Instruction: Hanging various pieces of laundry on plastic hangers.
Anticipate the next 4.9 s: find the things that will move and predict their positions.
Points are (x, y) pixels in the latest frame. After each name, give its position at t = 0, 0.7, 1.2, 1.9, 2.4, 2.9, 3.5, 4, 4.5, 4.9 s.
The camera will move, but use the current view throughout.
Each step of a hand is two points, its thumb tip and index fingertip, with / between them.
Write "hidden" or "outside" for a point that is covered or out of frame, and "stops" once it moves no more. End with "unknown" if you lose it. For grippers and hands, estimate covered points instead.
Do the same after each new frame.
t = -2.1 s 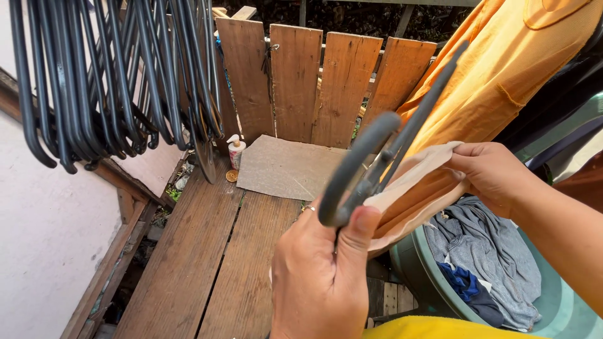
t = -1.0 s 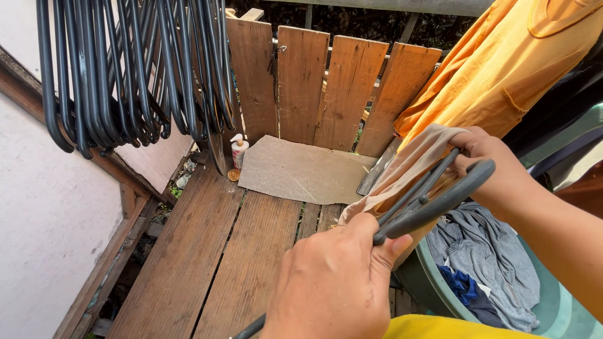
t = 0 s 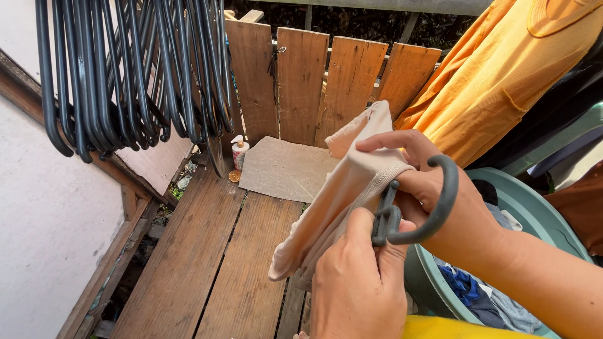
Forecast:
dark gray plastic hanger: (387, 217) (352, 208) (377, 162) (375, 112) (305, 147) (298, 197) (305, 213) (317, 206) (318, 196) (337, 196)
beige shirt: (339, 193) (369, 142) (334, 124) (317, 167) (301, 221) (357, 269) (356, 250) (367, 249) (366, 252) (384, 256)
left hand: (404, 224)/(379, 236) (370, 212)/(363, 186) (412, 170)/(388, 193) (402, 151)/(405, 145) (317, 142)/(319, 131) (323, 186)/(294, 181) (332, 206)/(307, 206) (342, 198)/(324, 202) (339, 190)/(321, 192) (374, 199)/(353, 199)
right hand: (396, 200)/(394, 194) (384, 195)/(372, 171) (389, 207)/(377, 174) (401, 150)/(383, 143) (401, 294)/(363, 249) (415, 278)/(372, 253) (406, 255)/(388, 229) (394, 265)/(382, 216) (408, 249)/(397, 230) (401, 240)/(390, 223)

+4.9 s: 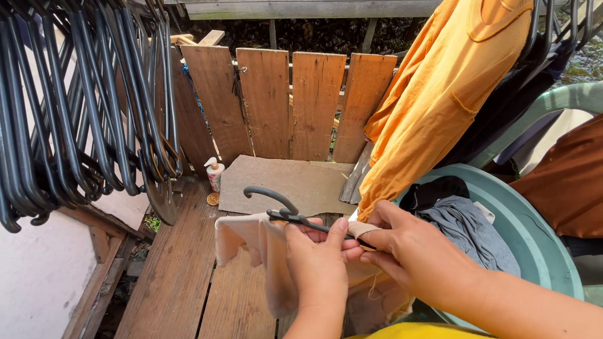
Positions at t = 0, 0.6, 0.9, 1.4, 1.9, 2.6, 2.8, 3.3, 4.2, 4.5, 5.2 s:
dark gray plastic hanger: (303, 221) (361, 161) (380, 134) (381, 130) (412, 116) (401, 113) (365, 85) (389, 99) (438, 49) (479, 24) (425, 42)
beige shirt: (356, 278) (383, 250) (392, 236) (383, 235) (384, 235) (371, 235) (349, 218) (362, 211) (361, 212) (372, 194) (378, 202)
left hand: (340, 219)/(321, 221) (331, 176)/(336, 172) (330, 149)/(314, 106) (293, 139)/(301, 139) (322, 165)/(305, 161) (312, 145)/(298, 148) (280, 133)/(268, 140) (242, 121)/(248, 138) (247, 131)/(244, 121) (173, 100)/(191, 114) (272, 95)/(276, 113)
right hand: (370, 259)/(358, 242) (437, 214)/(434, 215) (460, 189)/(455, 192) (465, 159)/(462, 152) (482, 152)/(477, 144) (472, 110)/(453, 96) (466, 120)/(453, 113) (508, 95)/(473, 113) (519, 85)/(506, 91) (554, 70)/(534, 82) (507, 70)/(498, 74)

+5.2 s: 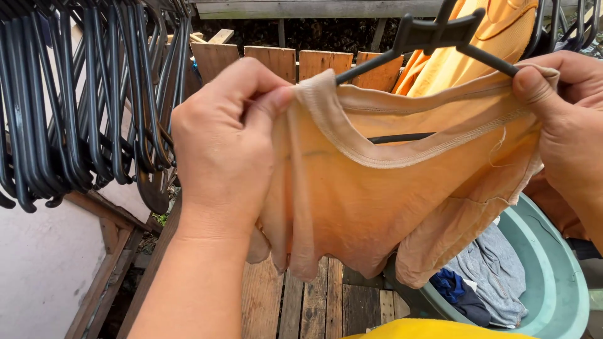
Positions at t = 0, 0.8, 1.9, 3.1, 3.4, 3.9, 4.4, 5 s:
dark gray plastic hanger: (435, 40) (383, 66) (493, 51) (432, 41) (363, 81) (337, 17) (307, 2) outside
beige shirt: (382, 198) (369, 207) (392, 161) (389, 189) (399, 231) (396, 172) (357, 151) (355, 178)
left hand: (281, 87)/(285, 104) (278, 94)/(275, 102) (441, 247)/(390, 181) (337, 205)/(332, 209) (369, 112)/(388, 134) (383, 36)/(350, 19) outside (333, 16)/(333, 3)
right hand: (517, 71)/(508, 75) (460, 140)/(459, 124) (490, 87)/(442, 72) (438, 130)/(415, 110) (400, 167)/(383, 154) (395, 179)/(358, 125) (358, 66)/(316, 42) (345, 84)/(315, 47)

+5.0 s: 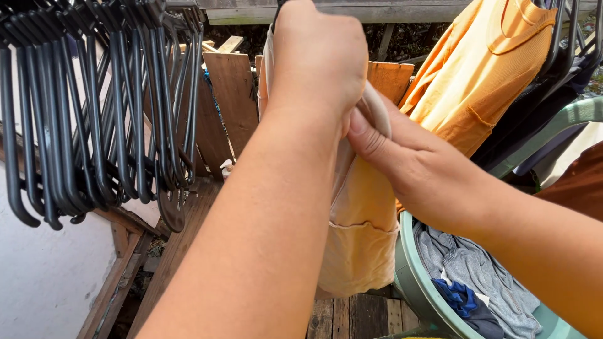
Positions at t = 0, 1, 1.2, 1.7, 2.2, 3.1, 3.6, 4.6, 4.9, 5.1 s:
dark gray plastic hanger: (281, 6) (387, 10) (437, 7) (514, 5) (546, 4) (580, 14) (579, 14) (550, 2) hidden hidden
beige shirt: (360, 207) (357, 113) (400, 93) (487, 61) (502, 57) (507, 63) (511, 48) (492, 69) stops
left hand: (339, 35)/(339, 20) (411, 100)/(377, 42) (448, 97)/(417, 37) (511, 72)/(488, 22) (534, 60)/(516, 19) (582, 46)/(563, 50) (588, 48)/(556, 47) (512, 96)/(498, 84) (430, 147)/(428, 146) (366, 141)/(366, 142)
right hand: (352, 119)/(320, 71) (404, 156)/(383, 142) (429, 146)/(410, 133) (485, 118)/(466, 108) (512, 107)/(493, 98) (579, 74)/(589, 43) (579, 74)/(602, 34) (500, 131)/(524, 60) (425, 179)/(432, 124) (358, 193)/(353, 144)

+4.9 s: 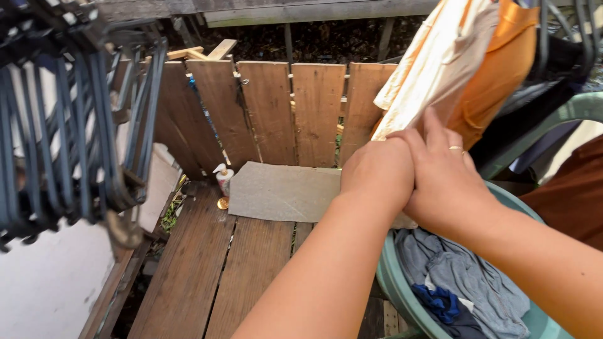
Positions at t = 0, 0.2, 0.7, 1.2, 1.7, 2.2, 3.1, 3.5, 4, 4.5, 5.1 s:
black plastic hanger: hidden hidden hidden (75, 70) (107, 73) (149, 103) (305, 194) (351, 223) (362, 246) (370, 266) (383, 273)
left hand: (397, 154)/(398, 153) (330, 153)/(333, 153) (84, 101)/(74, 96) (106, 117)/(101, 112) (122, 99)/(111, 97) (165, 108)/(146, 97) (324, 195)/(325, 190) (364, 230)/(367, 229) (377, 249)/(380, 253) (384, 269)/(387, 271) (399, 280)/(401, 281)
right hand: (393, 186)/(396, 133) (323, 204)/(317, 156) (144, 152)/(147, 136) (118, 183)/(130, 155) (129, 174)/(132, 142) (171, 182)/(176, 143) (326, 306)/(331, 274) (379, 327)/(378, 303) (404, 338)/(395, 322) (419, 275)/(415, 266) (414, 284)/(410, 277)

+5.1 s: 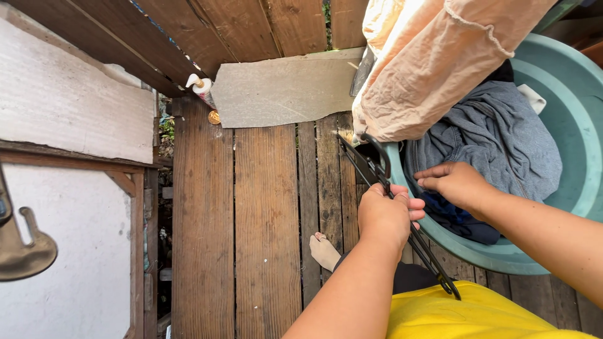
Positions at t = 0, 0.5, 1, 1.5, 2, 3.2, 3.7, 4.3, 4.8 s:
black plastic hanger: (384, 186) (407, 162) (427, 145) (446, 162) (434, 163) (500, 174) (398, 178) (419, 145) (335, 156)
gray-blue garment: (495, 141) (483, 142) (488, 143) (490, 143) (484, 152) (534, 177) (518, 158) (466, 147) (423, 151)
left hand: (404, 192)/(405, 192) (428, 167)/(414, 175) (466, 158)/(439, 159) (485, 194)/(463, 179) (448, 207)/(453, 199) (512, 242)/(494, 223) (439, 231)/(420, 214) (450, 176)/(412, 149) (401, 206)/(365, 155)
right hand: (421, 184)/(416, 175) (443, 159)/(444, 175) (505, 169)/(499, 181) (538, 146)/(503, 166) (512, 152)/(491, 143) (545, 232)/(510, 204) (579, 181)/(557, 161) (408, 257)/(427, 240) (523, 279)/(481, 277)

